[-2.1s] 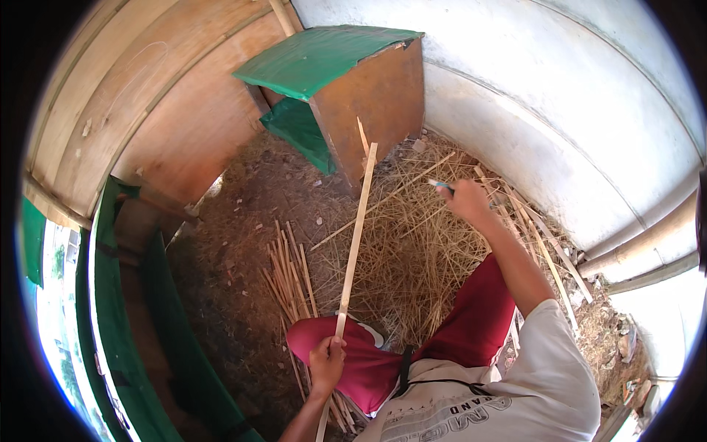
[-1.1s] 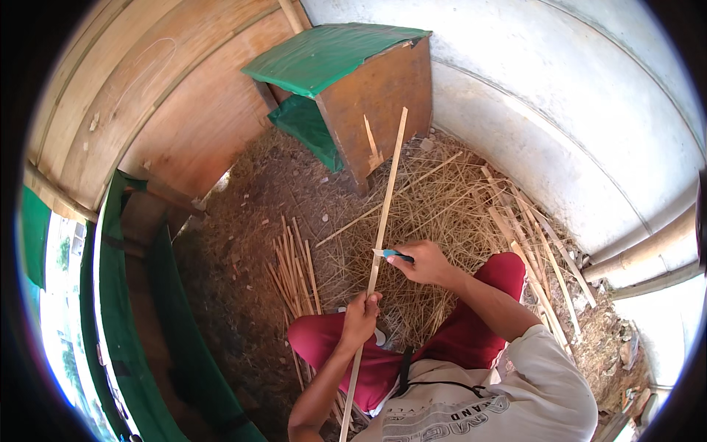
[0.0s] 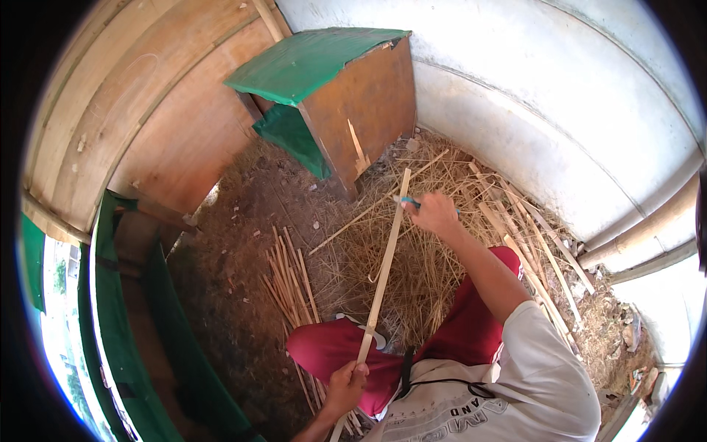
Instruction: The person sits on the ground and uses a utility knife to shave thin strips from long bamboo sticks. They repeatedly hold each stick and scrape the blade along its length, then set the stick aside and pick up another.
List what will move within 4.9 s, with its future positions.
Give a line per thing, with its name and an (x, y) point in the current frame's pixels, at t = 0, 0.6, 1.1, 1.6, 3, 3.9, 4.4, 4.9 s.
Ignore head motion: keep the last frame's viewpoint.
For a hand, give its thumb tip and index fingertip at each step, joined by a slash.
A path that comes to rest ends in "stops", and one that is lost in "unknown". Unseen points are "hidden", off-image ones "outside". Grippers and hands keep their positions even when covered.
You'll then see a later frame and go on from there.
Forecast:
long bamboo strip: (374, 312) (355, 324) (358, 297) (359, 281) (364, 275) (387, 247) (443, 185) (437, 179)
blue utility knife: (411, 202) hidden hidden (390, 251) (394, 239) (414, 215) (476, 186) (472, 188)
left hand: (362, 366)/(365, 376) (343, 373)/(351, 383) (348, 339)/(360, 342) (354, 318)/(366, 323) (345, 299)/(375, 313) (357, 266)/(390, 287) (240, 304)/(247, 309) (309, 369)/(307, 356)
right hand: (406, 202)/(417, 205) (451, 188)/(465, 190) (435, 231)/(460, 231) (388, 258)/(394, 255) (389, 242)/(389, 240) (396, 219)/(397, 224) (470, 168)/(469, 177) (466, 170)/(464, 179)

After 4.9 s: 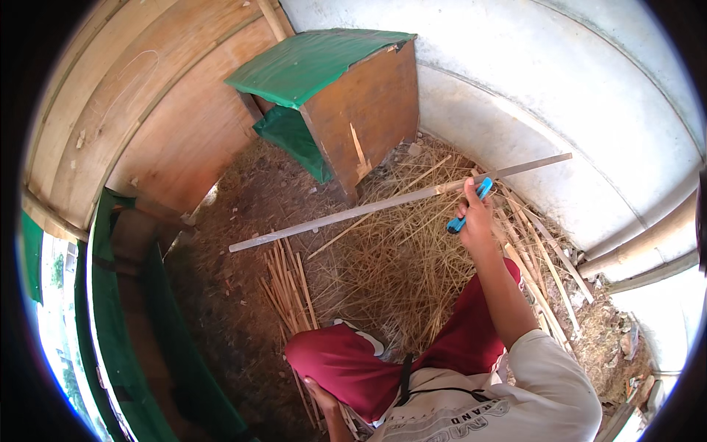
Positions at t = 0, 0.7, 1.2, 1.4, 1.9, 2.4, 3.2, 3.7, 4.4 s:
long bamboo strip: (440, 189) (404, 214) (378, 227) (357, 250) (367, 264) (372, 272) (377, 329) (377, 335) (374, 269)
blue utility knife: (475, 199) (442, 211) (430, 218) (409, 238) (388, 253) (390, 255) (428, 200) (442, 203) (402, 253)
left hand: (306, 376)/(304, 363) (336, 290)/(316, 277) (348, 277)/(343, 271) (346, 292)/(356, 294) (353, 304)/(365, 311) (360, 311)/(369, 326) (346, 388)/(358, 400) (347, 388)/(363, 394) (363, 308)/(375, 311)
right hand: (470, 180)/(468, 189) (427, 199)/(429, 206) (413, 218)/(407, 210) (402, 238)/(400, 226) (386, 258)/(391, 254) (386, 261)/(391, 251) (423, 203)/(434, 208) (439, 203)/(453, 214) (397, 258)/(396, 254)

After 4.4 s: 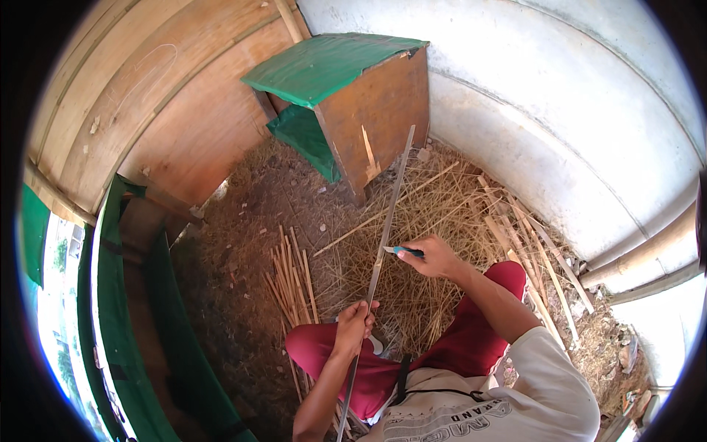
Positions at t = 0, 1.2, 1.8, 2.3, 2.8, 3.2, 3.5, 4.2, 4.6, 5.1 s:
long bamboo strip: (378, 265) (388, 288) (372, 329) (340, 330) (359, 277) (368, 264) (364, 261) stops
blue utility knife: (405, 251) (410, 240) (429, 207) (492, 231) (416, 233) (419, 228) (414, 233) (406, 245) stops
left hand: (365, 302)/(377, 306) (375, 322)/(386, 335) (346, 377)/(359, 390) (328, 369)/(339, 376) (345, 317)/(344, 317) (349, 306)/(345, 304) (332, 291)/(325, 287) (320, 282)/(317, 277) (314, 275)/(311, 269) (322, 278)/(318, 281)
right hand: (400, 255)/(400, 251) (407, 244)/(411, 238) (425, 207)/(432, 209) (452, 231)/(468, 231) (409, 238)/(411, 227) (408, 233)/(412, 217) (404, 242)/(412, 220) (404, 242)/(406, 241) (401, 237)/(416, 241) (406, 242)/(402, 234)

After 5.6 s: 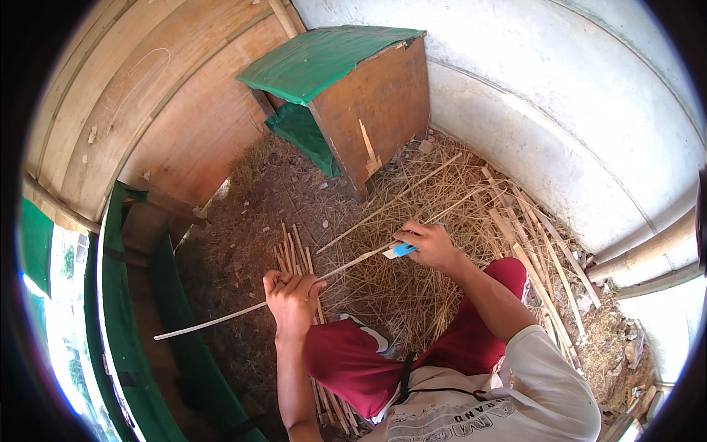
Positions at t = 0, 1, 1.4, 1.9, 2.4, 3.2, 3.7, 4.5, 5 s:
long bamboo strip: (362, 257) (361, 261) (359, 257) (376, 169) (378, 184) (374, 225) (374, 227) (444, 176) (434, 192)
blue utility knife: (404, 250) (409, 248) (400, 253) (392, 219) (406, 212) (393, 241) (390, 245) (460, 196) (450, 210)
left hand: (321, 281)/(314, 282) (323, 292)/(314, 291) (317, 280)/(305, 272) (393, 278)/(378, 259) (363, 319)/(368, 303) (356, 338)/(350, 325) (357, 339)/(347, 327) (263, 324)/(237, 315) (252, 290)/(251, 278)
right hand: (403, 247)/(399, 237) (396, 245)/(401, 233) (397, 249)/(398, 241) (365, 213)/(377, 213) (376, 217)/(373, 217) (366, 245)/(362, 250) (369, 248)/(361, 249) (446, 180)/(436, 174) (432, 196)/(424, 194)

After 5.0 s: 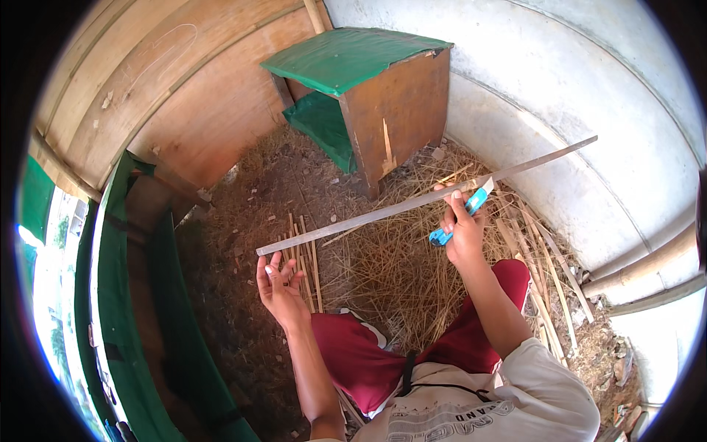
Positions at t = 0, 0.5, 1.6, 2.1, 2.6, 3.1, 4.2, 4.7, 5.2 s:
long bamboo strip: (458, 188) (430, 206) (436, 197) (415, 207) (388, 240) (389, 271) (389, 323) (350, 353) (378, 289)
blue utility knife: (472, 206) (434, 224) (445, 215) (424, 222) (418, 240) (406, 262) (449, 201) (490, 168) (408, 272)
left hand: (267, 267)/(265, 257) (255, 260)/(262, 256) (264, 283)/(268, 277) (352, 267)/(338, 240) (365, 300)/(367, 306) (371, 325)/(373, 326) (364, 377)/(365, 380) (331, 403)/(338, 410) (368, 339)/(378, 339)
right hand: (457, 191)/(448, 189) (419, 212)/(407, 214) (428, 205)/(417, 201) (407, 214)/(395, 216) (420, 244)/(427, 245) (416, 262)/(420, 264) (458, 203)/(459, 206) (492, 173)/(495, 175) (409, 276)/(414, 276)

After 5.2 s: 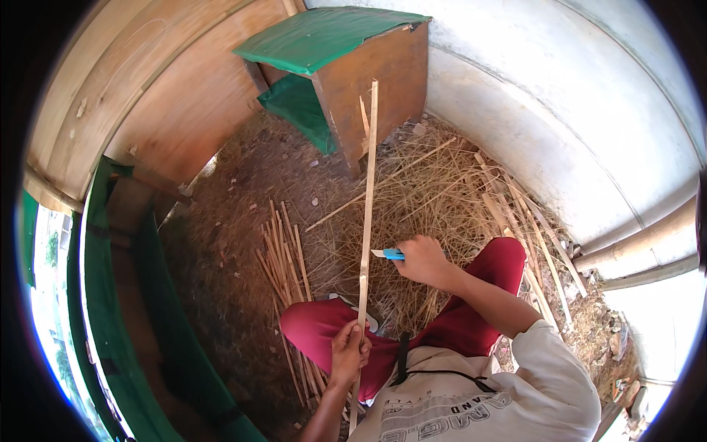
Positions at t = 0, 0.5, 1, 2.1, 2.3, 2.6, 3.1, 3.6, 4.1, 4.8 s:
long bamboo strip: (365, 274) (374, 276) (379, 285) (348, 325) (361, 299) (376, 285) (370, 296) (375, 327) (365, 340) (307, 310)
blue utility knife: (394, 254) (394, 257) (407, 211) (437, 169) (400, 243) (393, 269) (390, 254) (415, 195) (428, 159) (482, 175)
left hand: (358, 327)/(368, 326) (369, 323)/(378, 324) (370, 344)/(380, 344) (330, 386)/(336, 380) (348, 360)/(347, 354) (367, 340)/(368, 335) (364, 353)/(364, 351) (354, 390)/(351, 382) (342, 403)/(339, 391) (276, 364)/(274, 359)
right hand: (396, 258)/(400, 257) (404, 257)/(407, 255) (416, 214)/(419, 218) (436, 179)/(444, 181) (405, 249)/(410, 248) (402, 273)/(408, 271) (400, 252)/(405, 253) (426, 198)/(429, 201) (437, 162)/(439, 163) (455, 188)/(461, 174)

